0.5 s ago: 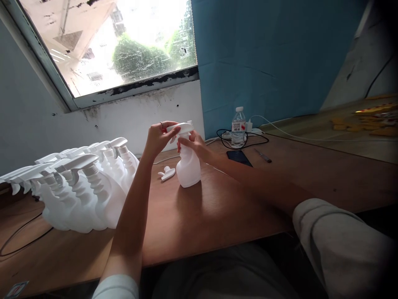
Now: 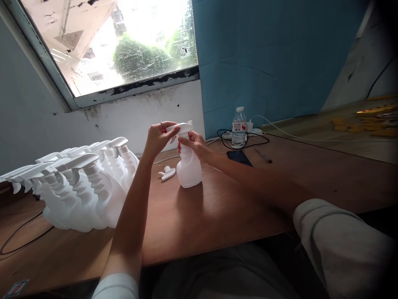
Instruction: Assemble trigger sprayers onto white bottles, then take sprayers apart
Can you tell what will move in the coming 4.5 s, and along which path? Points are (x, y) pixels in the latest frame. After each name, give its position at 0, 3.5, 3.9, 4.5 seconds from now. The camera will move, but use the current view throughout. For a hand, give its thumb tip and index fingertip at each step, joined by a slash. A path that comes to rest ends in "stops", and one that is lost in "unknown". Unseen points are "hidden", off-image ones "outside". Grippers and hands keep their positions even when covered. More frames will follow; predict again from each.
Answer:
white spray bottle with trigger fitted: (189, 164) (122, 194) stops
white trigger sprayer head: (167, 174) (172, 171) (194, 181) (192, 185)
thin white dip tube: hidden (245, 183) (239, 181) (228, 175)
left hand: (181, 128)/(180, 127) (177, 177)/(176, 175) (196, 188)/(195, 173) (194, 189)/(188, 180)
right hand: (179, 139)/(180, 138) (211, 167)/(208, 169) (196, 167)/(197, 168) (199, 180)/(191, 180)

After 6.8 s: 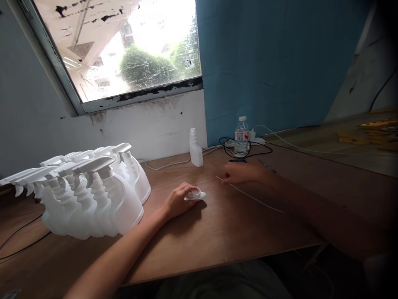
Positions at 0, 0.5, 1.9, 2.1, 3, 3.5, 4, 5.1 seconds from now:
white trigger sprayer head: (195, 195) (196, 197) (201, 199) (201, 199) (200, 199) (200, 200) (194, 196) (273, 115)
thin white dip tube: (248, 195) (224, 187) (209, 157) (209, 157) (215, 158) (213, 171) (196, 173) (227, 129)
left hand: (196, 201)/(198, 192) (199, 204)/(197, 190) (203, 207)/(202, 192) (203, 207)/(202, 192) (203, 208)/(202, 193) (204, 207)/(203, 197) (199, 192)/(189, 185) unknown
right hand: (222, 183)/(234, 184) (227, 190)/(228, 188) (206, 169)/(207, 170) (206, 170)/(206, 171) (199, 188)/(202, 191) (199, 192)/(203, 196) (204, 191)/(192, 193) (271, 120)/(263, 116)

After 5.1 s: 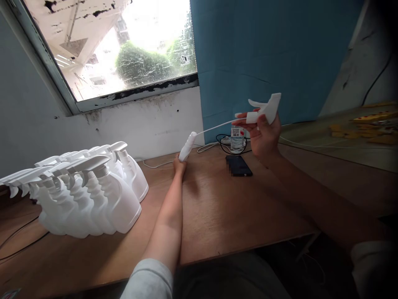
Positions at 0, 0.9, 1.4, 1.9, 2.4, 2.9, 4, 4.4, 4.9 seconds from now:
white plastic bottle: hidden (195, 153) (192, 169) (190, 172) stops
white trigger sprayer head: (265, 110) (244, 118) (187, 130) (182, 131) (181, 134) stops
thin white dip tube: (221, 125) (219, 136) hidden hidden hidden hidden hidden hidden hidden
right hand: (263, 115)/(256, 112) (237, 123)/(237, 121) (185, 144)/(186, 138) (183, 137)/(179, 142) (181, 140)/(180, 145) (186, 139)/(181, 144) (183, 141)/(181, 147) (182, 144)/(180, 148) (185, 143)/(181, 145)

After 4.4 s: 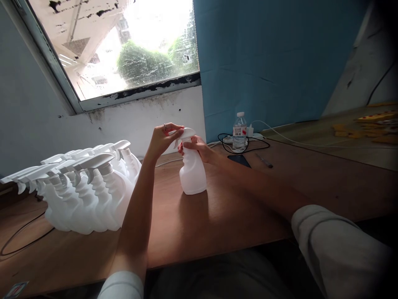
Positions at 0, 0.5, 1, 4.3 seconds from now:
white plastic bottle: (193, 173) (193, 173) (193, 174) (147, 179)
white trigger sprayer head: (186, 134) (186, 134) (186, 135) (133, 146)
left hand: (185, 130)/(184, 131) (185, 131)/(183, 131) (186, 132)/(184, 132) (188, 156)/(191, 158)
right hand: (185, 143)/(183, 146) (188, 142)/(184, 144) (184, 145)/(183, 146) (162, 178)/(163, 175)

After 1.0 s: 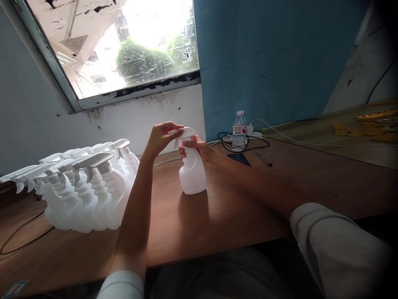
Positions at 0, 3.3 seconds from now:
white plastic bottle: (193, 173) (146, 178)
white trigger sprayer head: (185, 134) (132, 145)
left hand: (186, 131)/(183, 130) (187, 155)/(190, 157)
right hand: (183, 144)/(183, 145) (161, 177)/(162, 174)

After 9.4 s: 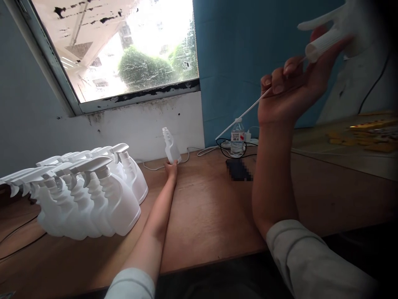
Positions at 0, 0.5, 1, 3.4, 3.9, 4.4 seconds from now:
white plastic bottle: (172, 149) (178, 149) (192, 155) stops
white trigger sprayer head: (342, 27) (336, 29) (309, 34) (182, 170) (186, 172) hidden
thin white dip tube: (249, 109) (257, 112) (245, 120) (227, 181) (209, 176) (193, 172)
left hand: (177, 159)/(172, 161) (182, 160)/(177, 162) (182, 161)/(181, 158) (191, 170)/(181, 166) (194, 174)/(186, 170) unknown
right hand: (348, 49)/(315, 28) (337, 50)/(301, 36) (311, 46)/(281, 48) (200, 171)/(197, 170) (196, 176)/(200, 178) (197, 173)/(195, 174)

